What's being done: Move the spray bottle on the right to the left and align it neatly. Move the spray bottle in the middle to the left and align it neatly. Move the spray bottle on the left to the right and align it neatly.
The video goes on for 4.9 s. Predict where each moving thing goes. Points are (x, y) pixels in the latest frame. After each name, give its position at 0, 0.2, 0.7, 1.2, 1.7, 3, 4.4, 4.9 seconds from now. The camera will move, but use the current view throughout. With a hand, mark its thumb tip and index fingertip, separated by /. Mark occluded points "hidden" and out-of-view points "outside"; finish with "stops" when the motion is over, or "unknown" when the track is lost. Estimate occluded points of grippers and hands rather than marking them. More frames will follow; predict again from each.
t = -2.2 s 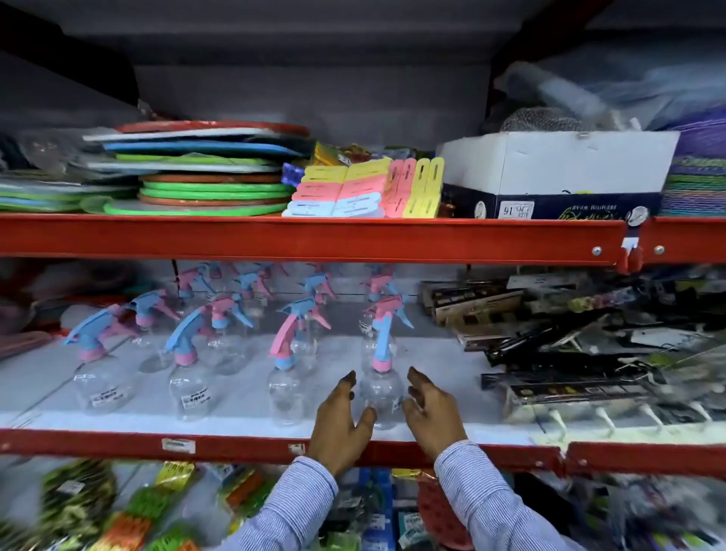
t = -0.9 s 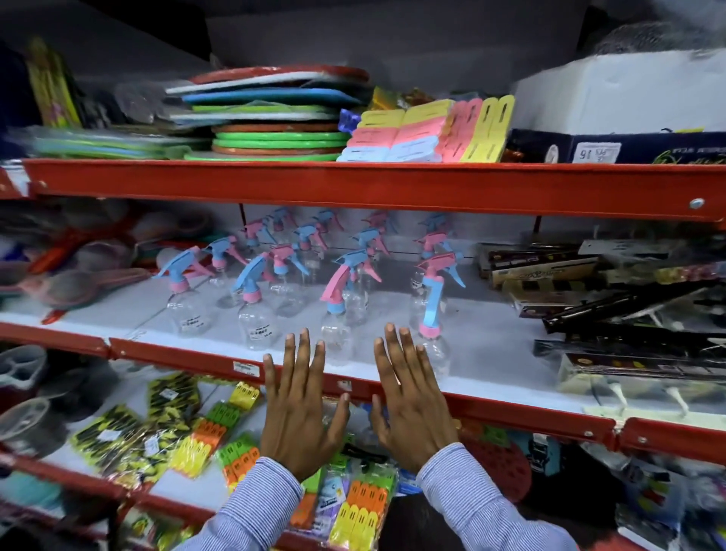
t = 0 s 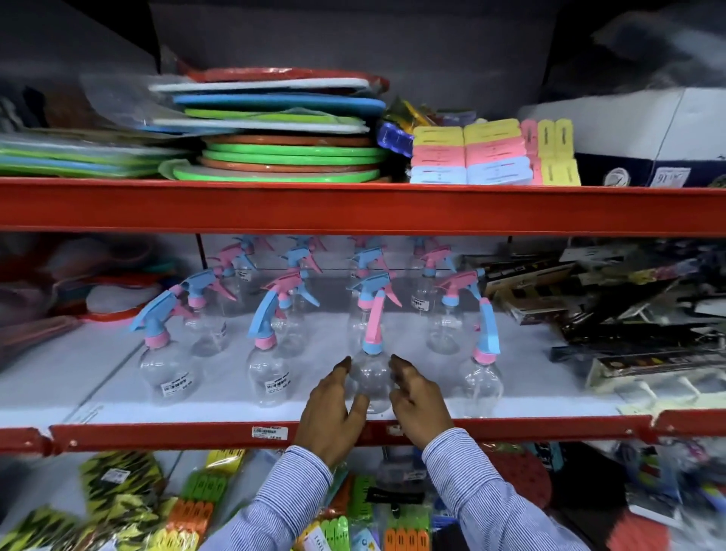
clear spray bottle with blue head and pink trigger: (163, 347) (163, 347) (163, 347) (163, 347) (163, 347) (163, 347) (159, 364) (159, 364)
left hand: (365, 389)/(355, 357) (359, 401)/(349, 366) (334, 448)/(307, 389) (252, 451)/(222, 393) (248, 399)/(236, 357) (153, 446)/(131, 391) (120, 402)/(132, 370) (120, 399)/(138, 365)
right hand: (396, 392)/(392, 358) (394, 406)/(389, 367) (389, 444)/(395, 385) (286, 432)/(299, 371) (282, 395)/(302, 353) (185, 453)/(192, 388) (176, 401)/(186, 369) (179, 398)/(187, 374)

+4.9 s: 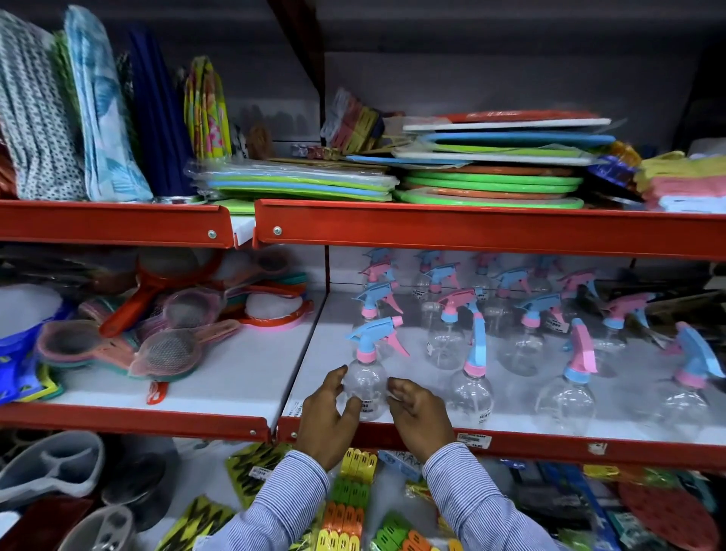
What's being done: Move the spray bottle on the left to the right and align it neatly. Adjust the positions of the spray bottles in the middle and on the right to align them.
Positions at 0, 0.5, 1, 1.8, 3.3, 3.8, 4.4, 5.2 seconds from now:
left hand: (358, 396)/(356, 368) (351, 393)/(344, 360) (436, 415)/(436, 393) (464, 407)/(449, 376) (562, 430)/(563, 406) (590, 420)/(566, 398) (573, 410)/(546, 380) (615, 421)/(619, 403)
right hand: (392, 401)/(389, 379) (413, 407)/(400, 380) (511, 411)/(504, 390) (494, 411)/(484, 385) (614, 424)/(602, 395) (601, 422)/(577, 388) (604, 422)/(591, 399) (696, 444)/(690, 428)

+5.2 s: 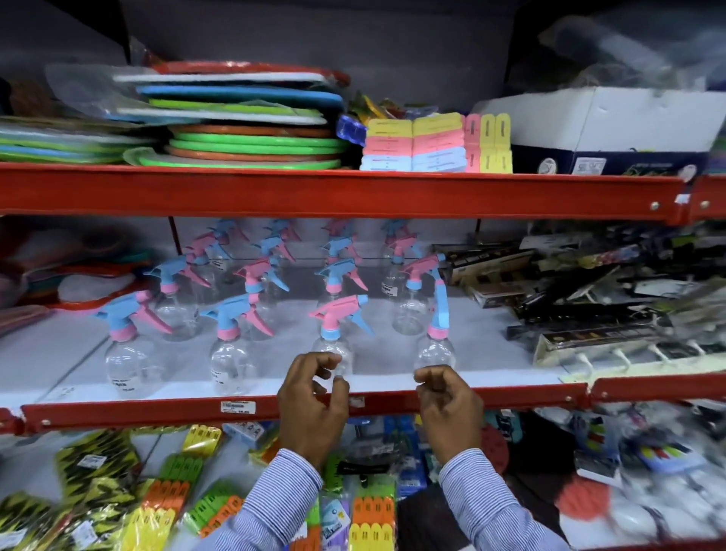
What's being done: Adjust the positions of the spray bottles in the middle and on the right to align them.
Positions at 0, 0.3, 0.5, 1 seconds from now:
left hand: (338, 377)/(341, 360) (411, 389)/(409, 369) (428, 381)/(423, 363) (435, 364)/(418, 340)
right hand: (427, 390)/(416, 377) (480, 383)/(473, 357) (458, 372)/(449, 338) (462, 371)/(452, 347)

